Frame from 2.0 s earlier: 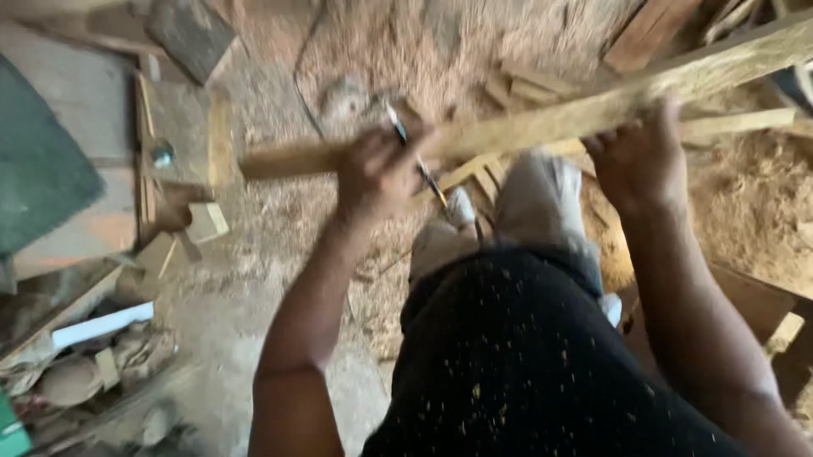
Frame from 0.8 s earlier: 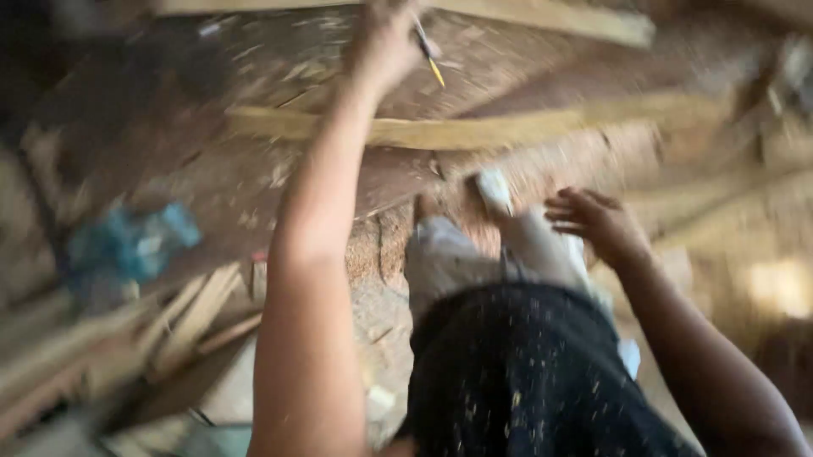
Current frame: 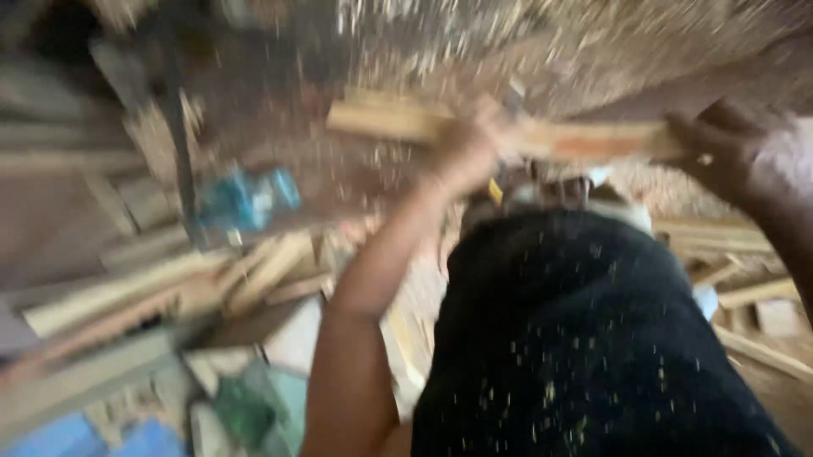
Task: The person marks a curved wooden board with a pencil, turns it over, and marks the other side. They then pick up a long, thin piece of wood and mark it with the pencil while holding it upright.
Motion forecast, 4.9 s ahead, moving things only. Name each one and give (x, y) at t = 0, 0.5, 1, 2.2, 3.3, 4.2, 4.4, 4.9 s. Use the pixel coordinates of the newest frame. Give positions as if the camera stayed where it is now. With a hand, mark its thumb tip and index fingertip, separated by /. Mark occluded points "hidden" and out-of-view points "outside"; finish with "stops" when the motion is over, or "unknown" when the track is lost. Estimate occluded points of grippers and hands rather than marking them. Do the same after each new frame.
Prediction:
black pencil with yellow end: (503, 150) (358, 112) (351, 106) (338, 105) (338, 101) (429, 138) (464, 125) (434, 124)
pale smooth curved template board: (584, 140) (571, 142) (561, 136) (544, 130) (559, 125) (538, 129) (539, 127) (522, 129)
left hand: (524, 122)/(531, 93) (372, 121)/(371, 94) (363, 114)/(363, 90) (348, 117)/(351, 79) (344, 107)/(346, 82) (440, 136)/(437, 101) (471, 136)/(475, 108) (442, 121)/(443, 101)
right hand: (656, 152)/(668, 117) (601, 161)/(609, 128) (587, 156)/(597, 125) (555, 136)/(562, 121) (809, 130)/(794, 111) (507, 146)/(512, 111) (504, 133)/(510, 106) (499, 136)/(508, 111)

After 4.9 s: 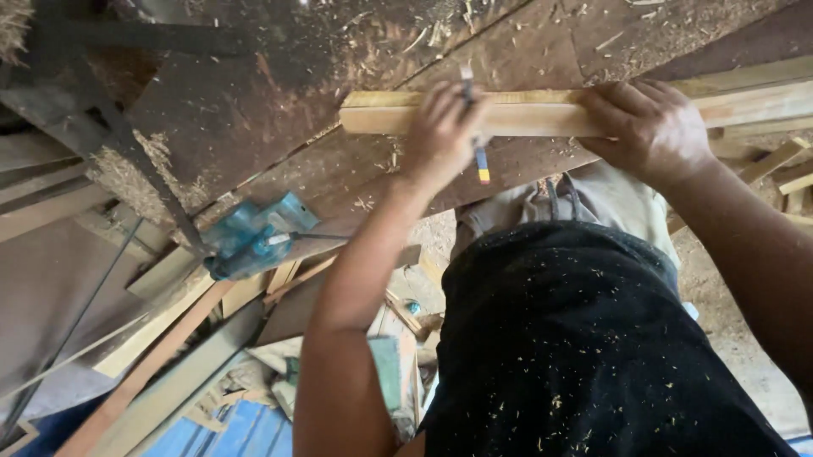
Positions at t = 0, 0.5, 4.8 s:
black pencil with yellow end: (475, 124) (375, 117) (482, 233)
pale smooth curved template board: (603, 117) (598, 114) (712, 190)
left hand: (484, 114)/(484, 93) (395, 130)/(384, 93) (518, 254)/(510, 183)
right hand: (571, 130)/(582, 96) (578, 126)/(590, 98) outside

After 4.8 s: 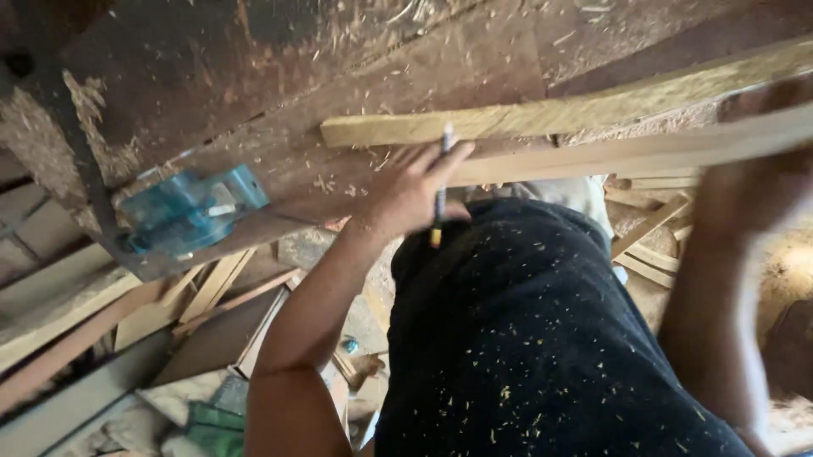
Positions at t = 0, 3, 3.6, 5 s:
black pencil with yellow end: (441, 187) (321, 151) (322, 148) (448, 250)
pale smooth curved template board: (635, 152) (612, 106) (682, 67) (589, 22)
left hand: (473, 213)/(469, 133) (335, 153)/(329, 124) (321, 154)/(326, 124) (456, 212)/(447, 188)
right hand: outside outside (688, 99)/(687, 67) (744, 62)/(748, 32)

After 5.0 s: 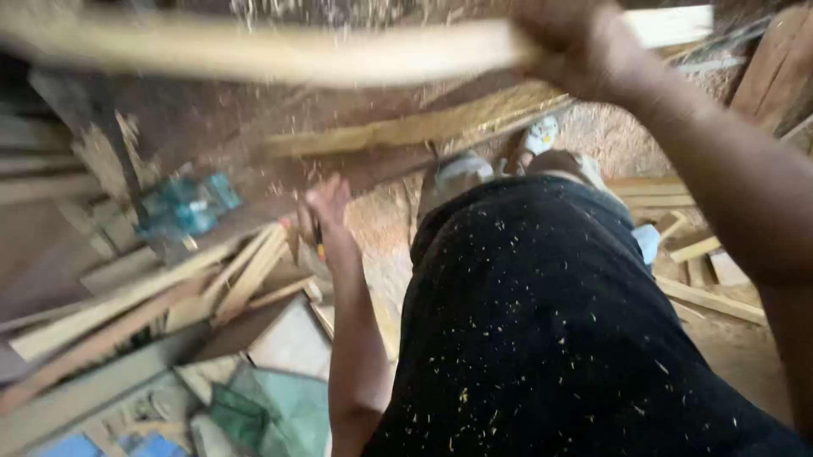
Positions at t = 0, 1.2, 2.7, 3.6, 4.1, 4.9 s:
black pencil with yellow end: (316, 231) (306, 161) hidden (569, 304) outside outside
rough yellowish curved board: (445, 124) (445, 124) (462, 137) (660, 334) outside outside
pale smooth curved template board: (362, 55) (445, 132) (468, 27) (468, 27) (468, 27) hidden
left hand: (313, 199)/(325, 184) (323, 167)/(314, 139) (333, 160)/(335, 162) (608, 328)/(627, 286) outside outside
right hand: (507, 78)/(513, 56) (500, 122)/(497, 103) (495, 141)/(501, 135) (591, 405)/(633, 414) outside outside

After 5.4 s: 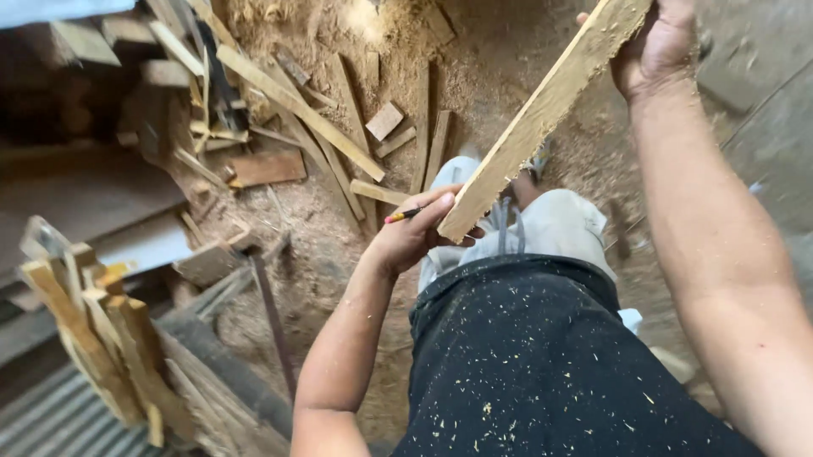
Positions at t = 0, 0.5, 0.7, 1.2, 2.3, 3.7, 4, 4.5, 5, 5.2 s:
black pencil with yellow end: (409, 212) (386, 174) (389, 168) (474, 151) (494, 142) (464, 139) (469, 135) (464, 116) (462, 127) (466, 116)
rough yellowish curved board: (578, 70) outside outside outside outside outside outside outside outside outside
left hand: (449, 199)/(474, 191) (401, 158)/(372, 134) (421, 152)/(378, 132) (462, 106)/(473, 83) (492, 100)/(505, 100) (491, 122)/(454, 109) (494, 115)/(459, 104) (487, 95)/(451, 85) (487, 106)/(452, 96) (486, 95)/(452, 88)

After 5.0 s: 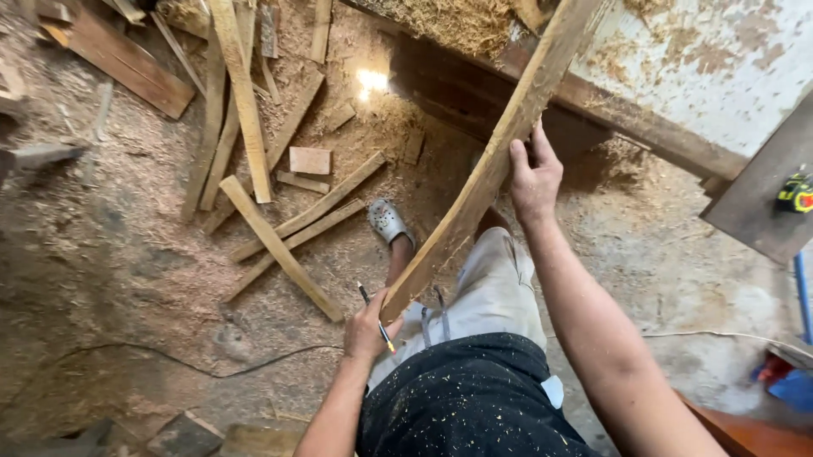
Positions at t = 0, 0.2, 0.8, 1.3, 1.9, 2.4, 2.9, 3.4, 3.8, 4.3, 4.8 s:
black pencil with yellow end: (376, 317) (385, 310) (380, 305) (407, 264) (378, 293) (398, 264) (410, 237) (421, 225) (424, 211) stops
rough yellowish curved board: (521, 114) (523, 116) (532, 100) (546, 73) (527, 98) (537, 84) (548, 54) (558, 35) (564, 27) (567, 12) (568, 20)
left hand: (403, 319)/(388, 287) (409, 309)/(392, 278) (407, 306)/(391, 278) (429, 267)/(413, 237) (406, 299)/(389, 269) (423, 268)/(407, 242) (435, 240)/(416, 211) (445, 226)/(426, 196) (451, 216)/(431, 187) (447, 213)/(430, 182) (451, 209)/(433, 178)
right hand: (515, 143)/(538, 112) (526, 130)/(549, 99) (520, 134)/(543, 106) (560, 66)/(579, 39) (515, 134)/(535, 106) (544, 87)/(563, 59) (571, 40)/(588, 8) (585, 10)/outside outside outside outside

